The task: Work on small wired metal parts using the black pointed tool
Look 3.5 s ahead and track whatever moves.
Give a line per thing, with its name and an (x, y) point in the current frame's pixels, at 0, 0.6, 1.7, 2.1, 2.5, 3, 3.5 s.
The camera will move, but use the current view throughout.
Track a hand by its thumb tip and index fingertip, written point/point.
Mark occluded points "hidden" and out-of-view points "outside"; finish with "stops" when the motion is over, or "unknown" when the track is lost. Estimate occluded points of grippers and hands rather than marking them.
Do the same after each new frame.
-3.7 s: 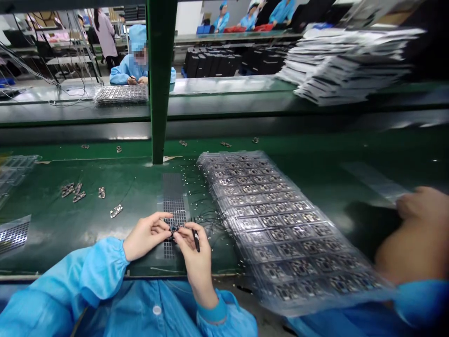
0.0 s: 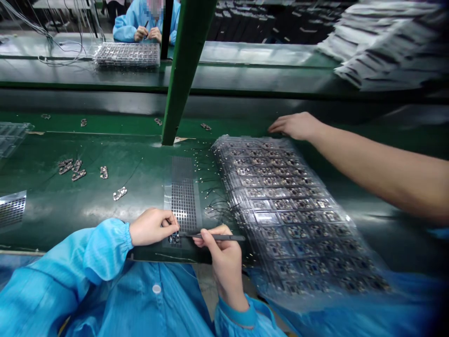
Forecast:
black pointed tweezers: (216, 237) (209, 236) stops
right hand: (202, 228)/(205, 234) (197, 227)/(201, 233) (196, 227)/(201, 233) (197, 227)/(200, 233) (197, 227)/(200, 233) (197, 228)/(199, 234) (198, 225)/(192, 217)

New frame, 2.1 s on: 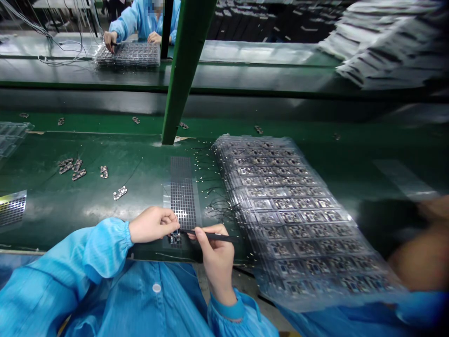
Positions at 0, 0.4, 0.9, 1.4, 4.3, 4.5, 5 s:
black pointed tweezers: (207, 235) (208, 236) (207, 236) (210, 235) (216, 232) (214, 227) (202, 228)
small wired metal part: (175, 238) (176, 239) (175, 238) (176, 233) (75, 115) stops
small wired metal part: (184, 124) (184, 124) hidden hidden (189, 212) (188, 216) (181, 224)
left hand: (179, 227)/(176, 230) (179, 227)/(177, 230) (178, 228)/(177, 230) (179, 222)/(177, 224) (192, 222)/(180, 215) (189, 223)/(181, 220) (181, 219)/(183, 216)
right hand: (197, 227)/(200, 233) (197, 227)/(200, 233) (197, 228)/(200, 234) (198, 224)/(193, 217) (192, 224)/(203, 217) (190, 220)/(199, 215) (182, 226)/(188, 221)

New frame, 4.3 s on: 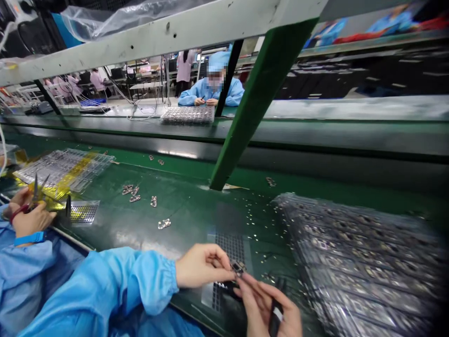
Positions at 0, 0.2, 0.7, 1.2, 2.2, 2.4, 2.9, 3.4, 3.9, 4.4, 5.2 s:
black pointed tweezers: (276, 311) (274, 304) (256, 296) (257, 301) (259, 304) (284, 324) (274, 325) (269, 324) (267, 320) (285, 333) (266, 309)
small wired metal part: (238, 269) (236, 275) (224, 282) (220, 287) (220, 291) (219, 284) (213, 296) (215, 298) stops
left hand: (242, 279)/(227, 267) (238, 280)/(227, 274) (227, 273)/(230, 271) (226, 273)/(225, 274) (227, 279)/(223, 281) (222, 268)/(219, 274) (222, 280)/(222, 285) stops
right hand: (242, 284)/(258, 284) (240, 280)/(252, 279) (227, 283)/(236, 280) (229, 286)/(239, 286) (231, 285)/(239, 286) (266, 299)/(256, 285) (249, 299)/(241, 301) (245, 300)/(254, 313) (243, 296)/(252, 313) (260, 306)/(265, 320) (248, 290)/(257, 302)

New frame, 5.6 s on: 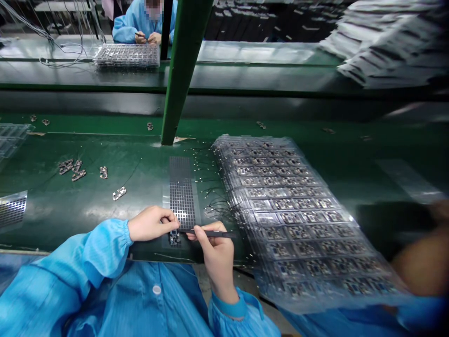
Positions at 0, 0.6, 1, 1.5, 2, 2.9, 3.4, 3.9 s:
black pointed tweezers: (208, 233) (208, 233) (207, 234) (206, 234) (206, 236) (198, 228) (202, 230) (204, 229)
right hand: (195, 225)/(200, 231) (195, 225)/(200, 231) (195, 225)/(201, 230) (195, 226)/(200, 232) (196, 228)/(190, 221) (181, 231)/(184, 226) (181, 229)/(187, 224) (184, 229)/(190, 224)

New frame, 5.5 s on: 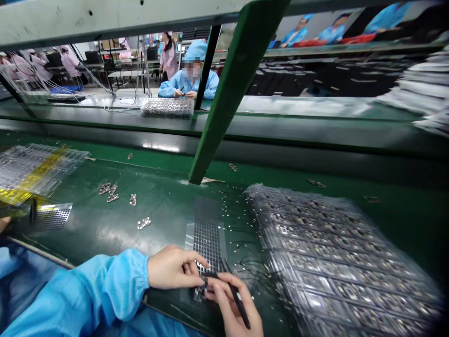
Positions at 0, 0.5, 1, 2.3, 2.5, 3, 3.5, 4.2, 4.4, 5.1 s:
black pointed tweezers: (236, 295) hidden hidden (222, 284) (224, 284) (226, 284) (239, 296) (242, 313) stops
small wired metal part: (202, 284) (154, 155) (138, 162) stops
small wired metal part: (144, 223) (144, 223) (144, 221) (193, 276) (194, 274) (194, 278) (187, 273) (193, 299) stops
left hand: (202, 284)/(208, 269) (155, 155)/(152, 154) (147, 228)/(145, 218) (198, 262)/(198, 265) (196, 260)/(195, 261) (196, 266)/(197, 268) (194, 263)/(191, 267) (201, 290)/(194, 295) (201, 289)/(194, 294) (201, 288)/(197, 292)

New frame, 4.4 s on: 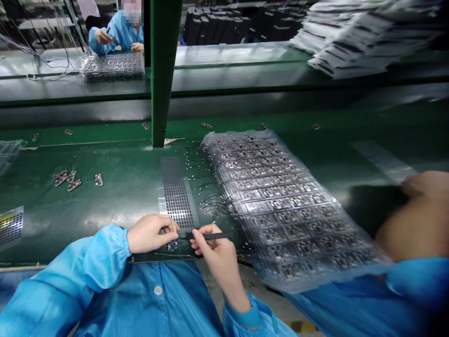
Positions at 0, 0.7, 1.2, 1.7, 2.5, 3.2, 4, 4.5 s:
black pointed tweezers: (206, 236) (207, 235) (209, 236) (207, 231) (207, 232) (207, 232) (210, 234) (198, 230)
left hand: (177, 234)/(172, 240) (177, 233)/(175, 238) (177, 234)/(175, 238) (178, 229)/(173, 232) stops
right hand: (192, 230)/(196, 236) (189, 230)/(196, 236) (193, 231)/(199, 237) (195, 225)/(199, 231) (191, 226)/(197, 231) (191, 226)/(197, 231) (195, 226)/(198, 232) (179, 231)/(182, 227)

